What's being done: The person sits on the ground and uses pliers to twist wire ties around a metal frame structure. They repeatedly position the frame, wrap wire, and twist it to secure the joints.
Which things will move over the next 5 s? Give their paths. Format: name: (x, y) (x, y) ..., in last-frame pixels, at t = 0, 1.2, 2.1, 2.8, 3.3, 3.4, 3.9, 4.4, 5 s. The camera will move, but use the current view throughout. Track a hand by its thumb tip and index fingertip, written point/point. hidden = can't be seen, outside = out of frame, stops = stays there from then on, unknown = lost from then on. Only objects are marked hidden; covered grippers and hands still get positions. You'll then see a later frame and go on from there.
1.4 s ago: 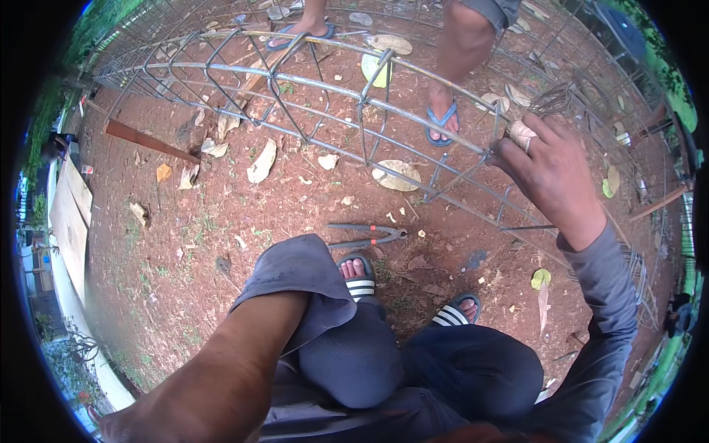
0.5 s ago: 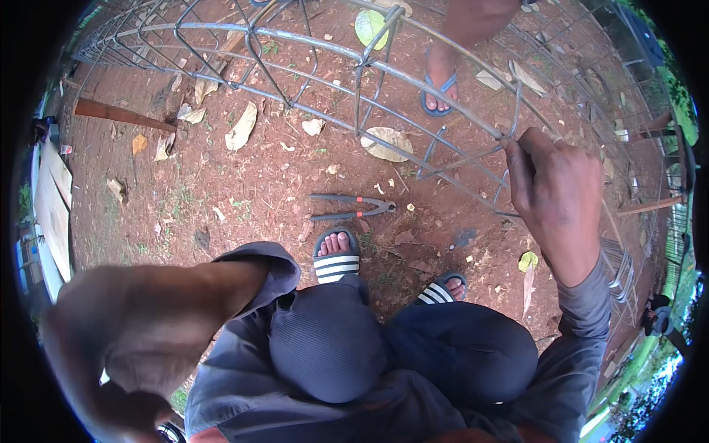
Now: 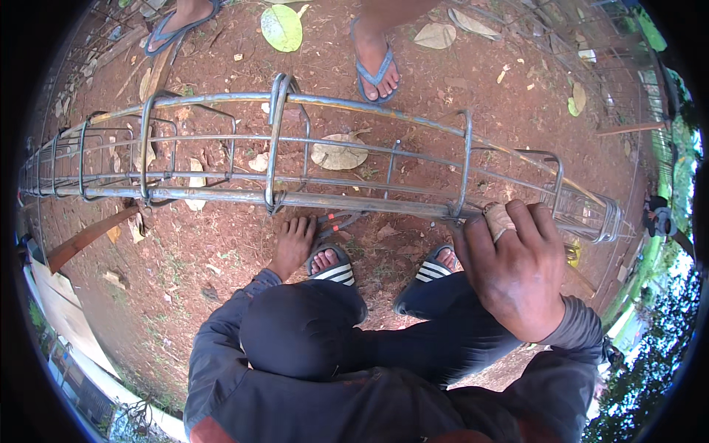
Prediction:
pliers with orange-banded dark handles: (333, 221) outside (520, 388) (556, 401) (491, 366) (496, 379) (511, 379) (554, 386) (497, 346)
bundle of thin tie wire: hidden (414, 243) hidden hidden (334, 246) (364, 227) (360, 262) (416, 266) hidden
left hand: (316, 241)/(311, 216) (359, 434)/(384, 393) (418, 402)/(456, 291) (451, 375)/(478, 326) (336, 353)/(327, 311) (346, 350)/(332, 315) (435, 393)/(368, 363) (428, 348)/(432, 361) (419, 336)/(395, 356)
right hand: (462, 236)/(479, 231) (432, 243)/(407, 239) (441, 276)/(432, 251) (422, 248)/(401, 246) (396, 280)/(361, 254) (401, 274)/(355, 267) (425, 231)/(429, 275) (450, 276)/(416, 292) (402, 210)/(359, 221)

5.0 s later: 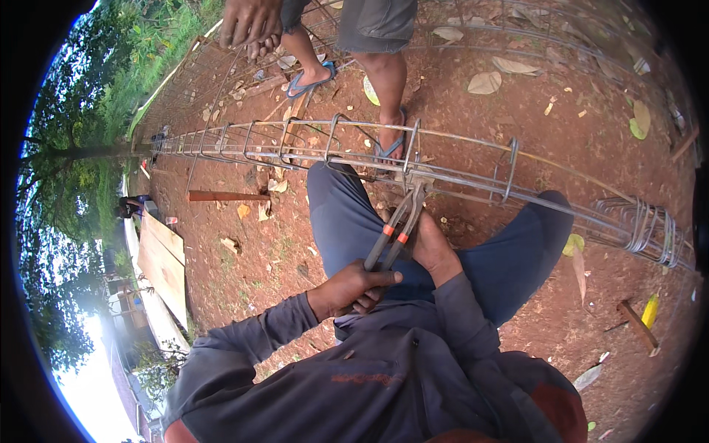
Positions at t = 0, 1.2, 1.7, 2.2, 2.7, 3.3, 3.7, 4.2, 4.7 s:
bundle of thin tie wire: hidden (440, 249) (461, 258) (434, 220) (458, 246) (496, 266) (491, 266) hidden hidden
left hand: (399, 275)/(377, 284) (310, 236)/(307, 230) (454, 276)/(458, 244) (429, 224)/(425, 192) (451, 245)/(460, 250) (499, 221)/(502, 223) (502, 217)/(502, 223) (472, 229)/(485, 211) (481, 174)/(487, 167)
right hand: (414, 196)/(389, 202) (449, 211)/(440, 207) (476, 231)/(471, 224) (499, 236)/(497, 229) (532, 218)/(543, 194) (529, 192)/(532, 185) (516, 176)/(518, 173) (508, 196)/(512, 188) (498, 204)/(505, 202)

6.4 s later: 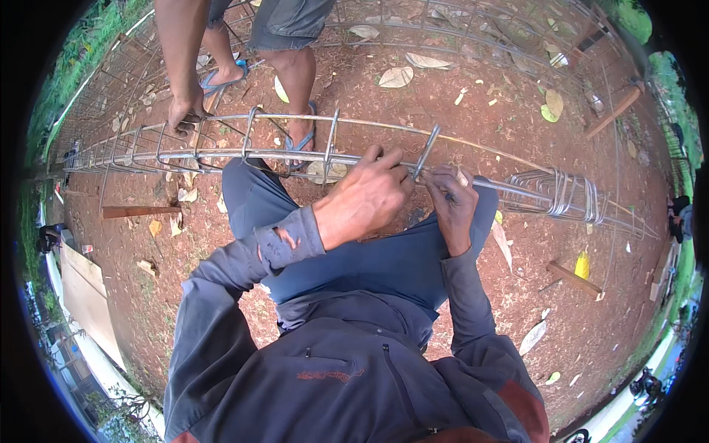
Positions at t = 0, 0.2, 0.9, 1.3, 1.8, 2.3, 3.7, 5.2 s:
pliers with orange-banded dark handles: hidden hidden (229, 279) (283, 259) (284, 262) (237, 256) (408, 210) (403, 208)
left hand: (395, 200)/(398, 190) (433, 142)/(427, 137) (300, 186)/(312, 175) (291, 256)/(273, 263) (282, 264)/(275, 266) (244, 271)/(242, 251) (400, 228)/(408, 221) (368, 230)/(376, 247)
right hand: (424, 179)/(429, 177) (425, 180)/(423, 171) (465, 158)/(457, 148) (440, 162)/(455, 162) (436, 167)/(441, 171) (416, 197)/(405, 200) (401, 202)/(387, 195) (413, 204)/(413, 182)

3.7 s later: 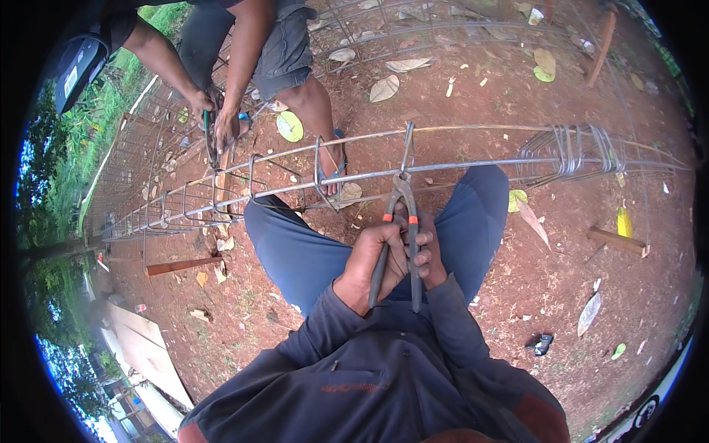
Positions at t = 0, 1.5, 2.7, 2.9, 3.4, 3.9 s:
pliers with orange-banded dark handles: (400, 219) (393, 218) (388, 224) (383, 246) (331, 276) (347, 255)
bundle of thin tie wire: hidden (407, 185) (413, 225) (411, 242) hidden hidden
left hand: (399, 239)/(407, 230) (366, 246)/(373, 260) (400, 268)/(388, 285) (388, 283)/(383, 299) (306, 304)/(316, 302) (321, 268)/(326, 264)
right hand: (406, 212)/(393, 209) (413, 212)/(406, 191) (377, 221)/(370, 239) (389, 238)/(365, 230) (453, 257)/(447, 216) (429, 193)/(418, 116)

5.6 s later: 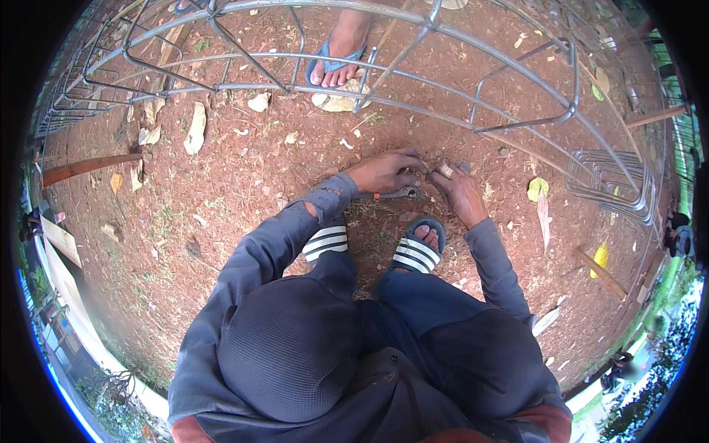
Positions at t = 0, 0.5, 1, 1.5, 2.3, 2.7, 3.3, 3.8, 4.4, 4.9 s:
bundle of thin tie wire: (421, 174) (414, 181) (419, 188) (420, 168) (411, 160) (359, 165) (354, 176) (358, 176) (365, 141) (366, 137)
left hand: (412, 184)/(424, 169) (406, 177)/(410, 178) (413, 189)/(417, 182) (403, 154)/(407, 163) (353, 165)/(353, 122) (355, 171)/(362, 164) (348, 176)/(354, 178) (358, 157)/(366, 167) (370, 137)/(371, 141) (369, 138)/(368, 133)
right hand: (436, 188)/(430, 175) (439, 173)/(439, 161) (430, 162)/(424, 163) (464, 161)/(459, 157) (407, 144)/(406, 146) (374, 155)/(410, 101) (364, 119)/(409, 54) (375, 123)/(401, 99) (379, 120)/(395, 103) (372, 126)/(396, 103)

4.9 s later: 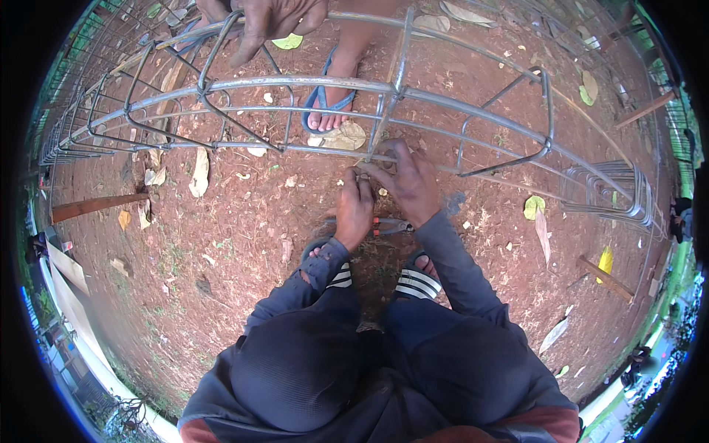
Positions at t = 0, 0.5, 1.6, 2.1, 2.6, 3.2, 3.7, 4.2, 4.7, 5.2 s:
bundle of thin tie wire: (361, 177) (358, 173) (359, 155) (355, 164) (349, 192) (343, 217) (380, 202) (409, 190) (410, 172) (374, 179)
left hand: (364, 178)/(363, 174) (363, 174)/(363, 170) (363, 143)/(364, 134) (356, 165)/(350, 149) (349, 194)/(346, 168) (335, 222)/(348, 194) (374, 215)/(388, 179) (408, 195)/(414, 171) (360, 245)/(364, 227) (366, 238)/(372, 228)
right hand: (365, 169)/(387, 145) (364, 163)/(387, 136) (372, 167)/(381, 161) (375, 167)/(384, 162) (378, 171)/(384, 165) (377, 171)/(381, 164) (369, 177)/(367, 173) (380, 171)/(372, 170) (383, 161)/(368, 167) (377, 163)/(364, 165)

